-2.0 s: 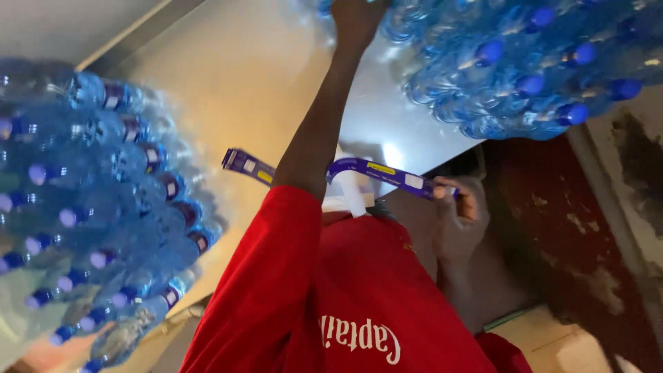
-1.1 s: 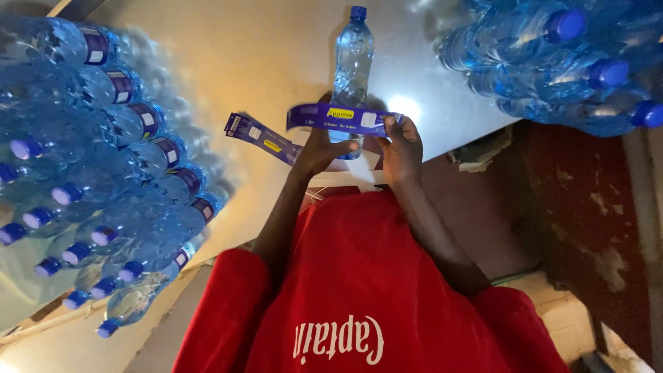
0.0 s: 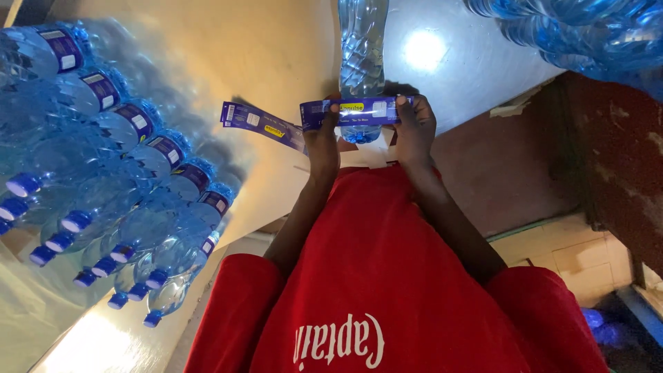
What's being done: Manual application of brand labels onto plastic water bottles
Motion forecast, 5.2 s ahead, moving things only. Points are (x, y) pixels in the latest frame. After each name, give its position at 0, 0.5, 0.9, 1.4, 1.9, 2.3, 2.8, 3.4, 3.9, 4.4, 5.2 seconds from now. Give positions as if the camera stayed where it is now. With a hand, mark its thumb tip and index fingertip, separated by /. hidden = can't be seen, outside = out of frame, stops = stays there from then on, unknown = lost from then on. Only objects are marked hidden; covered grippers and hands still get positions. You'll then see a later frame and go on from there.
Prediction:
clear water bottle with blue cap: (363, 57) (359, 64) (347, 66) (344, 79) (344, 151) (368, 226) (242, 246) (205, 279) (196, 274) stops
purple brand label: (354, 110) (352, 109) (350, 114) (341, 116) (349, 172) (362, 222) (280, 227) hidden hidden hidden hidden
purple brand label: hidden hidden hidden hidden hidden hidden hidden hidden (274, 120) (264, 140) (247, 237)
left hand: (339, 107)/(335, 100) (340, 100)/(335, 99) (332, 106)/(333, 103) (323, 110)/(327, 108) (320, 157)/(310, 135) (299, 212)/(312, 183) (317, 241)/(263, 188) (232, 245)/(215, 267) (225, 239)/(219, 248) (230, 183)/(225, 169) (212, 239)/(211, 223)
right hand: (401, 94)/(401, 108) (385, 91)/(382, 103) (377, 93)/(370, 87) (357, 77)/(357, 58) (402, 65)/(323, 69) (471, 101)/(353, 112) (296, 208)/(261, 160) (242, 208)/(239, 182) (277, 129)/(280, 109) (272, 137)/(269, 131) (258, 221)/(264, 212)

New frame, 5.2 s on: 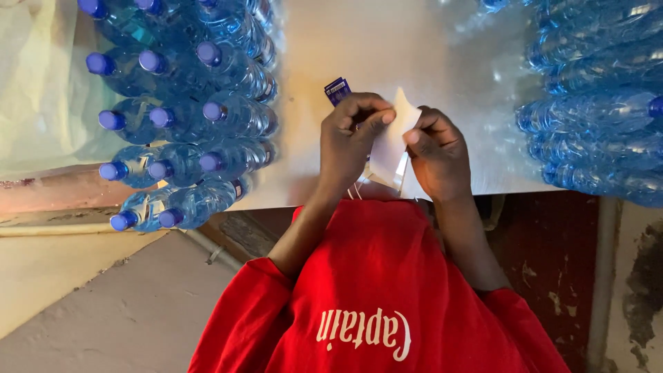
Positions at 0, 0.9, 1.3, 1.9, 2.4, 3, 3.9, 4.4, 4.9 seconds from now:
clear water bottle with blue cap: hidden hidden hidden hidden hidden hidden (574, 115) (476, 117) (476, 114)
purple brand label: (392, 140) (410, 149) (371, 128) (450, 175) (407, 125) (409, 70) (501, 187) (482, 136) (451, 148)
white backing paper strip: (392, 140) (407, 121) (580, 136) hidden hidden hidden hidden hidden hidden
left hand: (392, 113)/(385, 107) (407, 129)/(397, 124) (363, 123)/(359, 129) (476, 158)/(481, 153) (465, 155)/(464, 144) (428, 105)/(414, 103) (566, 141)/(579, 97) (489, 138)/(462, 131) (449, 134)/(443, 134)
right hand: (406, 134)/(409, 133) (409, 136)/(411, 142) (658, 180)/(649, 173) (479, 174)/(474, 167) (483, 167)/(464, 152) (441, 184)/(445, 172) (561, 217)/(553, 208) (522, 153)/(511, 156) (481, 159)/(478, 167)

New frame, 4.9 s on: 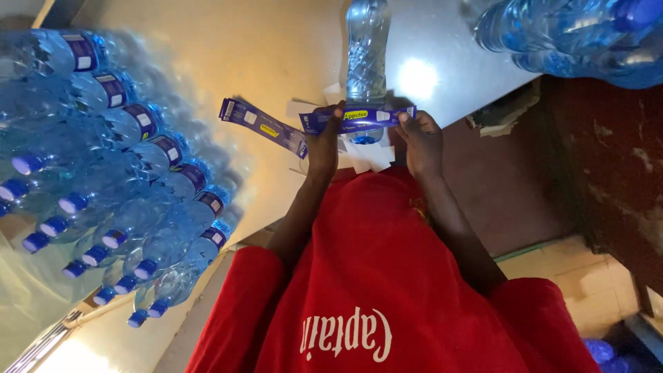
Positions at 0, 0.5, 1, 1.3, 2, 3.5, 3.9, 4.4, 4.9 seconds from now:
clear water bottle with blue cap: (366, 62) (369, 59) (368, 63) (367, 69) (349, 72) (341, 105) (245, 207) (211, 262) (207, 255)
purple brand label: (357, 117) (357, 112) (360, 110) (359, 109) (349, 113) (321, 183) (264, 236) hidden hidden
left hand: (342, 108)/(343, 105) (345, 100)/(337, 102) (346, 96)/(341, 97) (345, 95)/(341, 100) (336, 106)/(340, 109) (346, 179)/(281, 133) (284, 247)/(252, 204) (242, 230)/(211, 244) (269, 222)/(268, 224)
right hand: (399, 110)/(402, 119) (406, 104)/(404, 116) (407, 103)/(406, 115) (403, 101)/(402, 113) (375, 82)/(374, 85) (342, 141)/(316, 78) (261, 238)/(234, 196) (226, 279)/(191, 255) (265, 112)/(269, 95)

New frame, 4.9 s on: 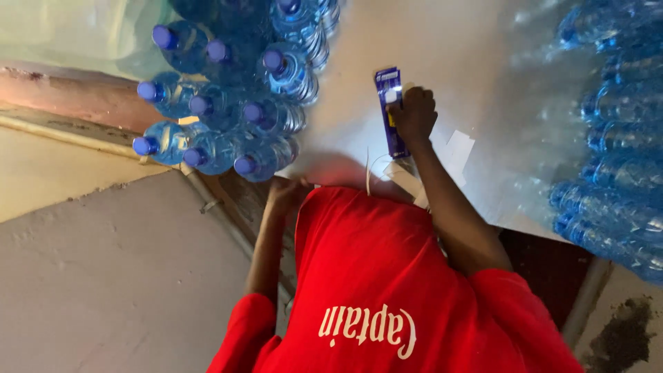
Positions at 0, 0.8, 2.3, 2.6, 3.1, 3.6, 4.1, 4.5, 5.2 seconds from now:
purple brand label: (392, 109) (449, 131) (469, 116) (429, 157) (517, 147) (527, 160) (561, 37) (618, 127) (604, 201)
white backing paper strip: hidden (433, 133) (550, 153) (644, 232) (576, 99) stops
left hand: (308, 180)/(297, 181) (453, 99)/(453, 99) (451, 101)/(440, 107) (445, 174)/(441, 160) (562, 200)/(569, 195) (532, 128)/(531, 133) (522, 44)/(515, 42) (570, 203)/(602, 174) (619, 124)/(625, 94)
right hand: (389, 106)/(404, 99) (458, 128)/(449, 121) (597, 190)/(611, 194) outside (581, 223)/(554, 190) (577, 207)/(550, 196) (469, 201)/(458, 203) (589, 190)/(595, 188) (650, 260)/(634, 249)

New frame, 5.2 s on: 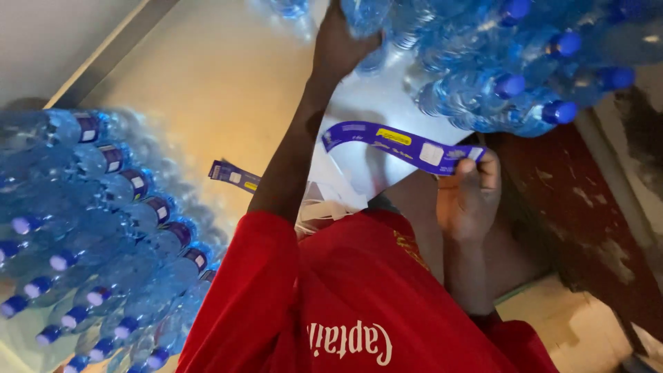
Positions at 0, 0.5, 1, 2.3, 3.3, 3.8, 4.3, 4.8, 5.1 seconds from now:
clear water bottle with blue cap: (365, 19) (334, 116) (338, 116) (340, 124) (329, 135) (327, 192) (249, 250) (187, 288) (131, 238)
purple brand label: (399, 141) (329, 139) (331, 164) (332, 160) (321, 167) (337, 223) (277, 269) (215, 268) (169, 224)
left hand: (387, 32)/(368, 4) (354, 153)/(334, 133) (316, 155)/(317, 151) (320, 151)/(319, 151) (319, 165)/(314, 164) (307, 210)/(296, 181) (304, 275)/(250, 226) (281, 254)/(253, 244) (270, 204)/(238, 196)
right hand: (468, 163)/(465, 150) (371, 135)/(370, 142) (366, 156)/(367, 171) (360, 146)/(357, 158) (326, 122)/(328, 123) (373, 146)/(314, 142) (275, 247)/(258, 201) (224, 263)/(213, 229) (174, 199)/(169, 166)

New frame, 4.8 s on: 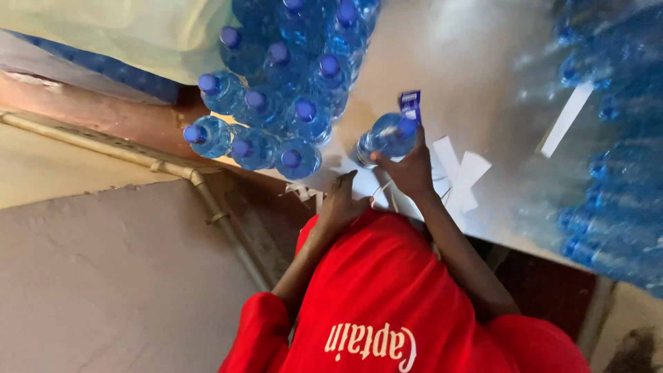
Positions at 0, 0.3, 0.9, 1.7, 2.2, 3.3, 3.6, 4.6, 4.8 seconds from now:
clear water bottle with blue cap: (385, 139) (410, 65) outside outside stops
purple brand label: (366, 150) (380, 88) (391, 45) outside stops
purple brand label: hidden hidden hidden (419, 136) (443, 119) (495, 141) (494, 155) (534, 206) (534, 174)
left hand: (371, 197)/(355, 167) (392, 158)/(374, 127) (421, 153)/(418, 125) (412, 118)/(403, 95) (461, 106)/(464, 112) (516, 123)/(513, 103) (525, 149)/(530, 127) (498, 191)/(503, 170) (555, 203)/(560, 198)
right hand: (374, 155)/(402, 125) (401, 77)/(438, 56) outside (448, 115)/(448, 104) (465, 118)/(461, 116) (520, 128)/(510, 134) (526, 133)/(515, 138) (553, 218)/(550, 216) (555, 213)/(546, 206)

